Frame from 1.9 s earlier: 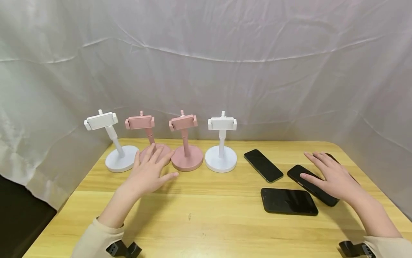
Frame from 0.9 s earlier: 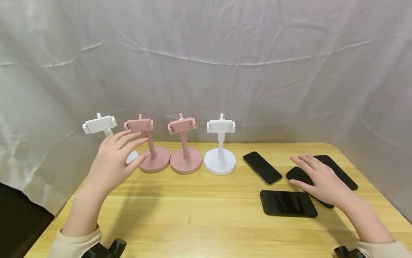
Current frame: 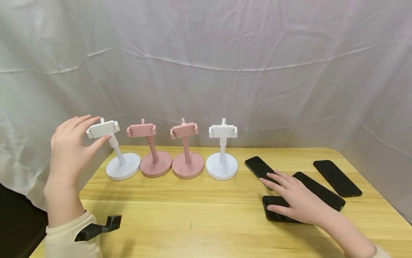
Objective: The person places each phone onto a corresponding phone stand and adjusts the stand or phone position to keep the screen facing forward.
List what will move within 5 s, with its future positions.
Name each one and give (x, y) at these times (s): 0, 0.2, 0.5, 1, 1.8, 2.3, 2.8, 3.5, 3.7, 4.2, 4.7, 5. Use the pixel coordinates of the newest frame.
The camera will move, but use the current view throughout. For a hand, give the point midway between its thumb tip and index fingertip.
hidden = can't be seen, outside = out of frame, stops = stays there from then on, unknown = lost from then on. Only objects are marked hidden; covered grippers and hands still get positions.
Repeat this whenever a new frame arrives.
black smartphone: (288, 209) (288, 209) (288, 209) (288, 209) (288, 209) (289, 210) (289, 209) (288, 202) (288, 203) (288, 200) (290, 197) (290, 196)
right hand: (265, 193) (261, 198) (259, 203) (265, 207) (268, 211) (269, 212) (268, 209) (267, 204) (266, 205) (266, 201) (267, 197) (268, 196)

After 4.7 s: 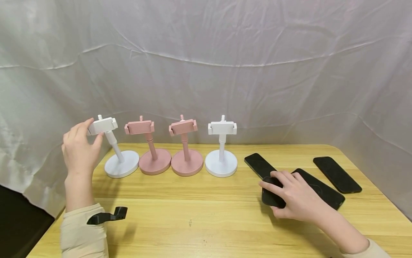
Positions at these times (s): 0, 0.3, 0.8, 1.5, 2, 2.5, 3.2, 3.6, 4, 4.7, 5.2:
black smartphone: (290, 194) (291, 193) (292, 194) (283, 192) (273, 188) (263, 182) (251, 177) (244, 172) (236, 169) (222, 163) (212, 161)
right hand: (267, 195) (267, 193) (269, 192) (260, 191) (250, 186) (239, 183) (229, 178) (221, 172) (214, 170) (201, 163) (191, 161)

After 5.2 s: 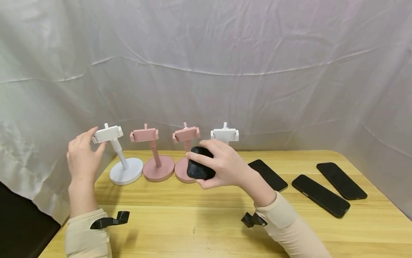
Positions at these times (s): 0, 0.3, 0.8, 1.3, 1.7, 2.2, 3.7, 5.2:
black smartphone: (214, 167) (205, 167) (193, 164) (183, 162) (175, 163) (169, 163) (144, 158) (116, 140)
right hand: (194, 167) (185, 167) (174, 163) (165, 162) (157, 164) (152, 162) (127, 155) (99, 136)

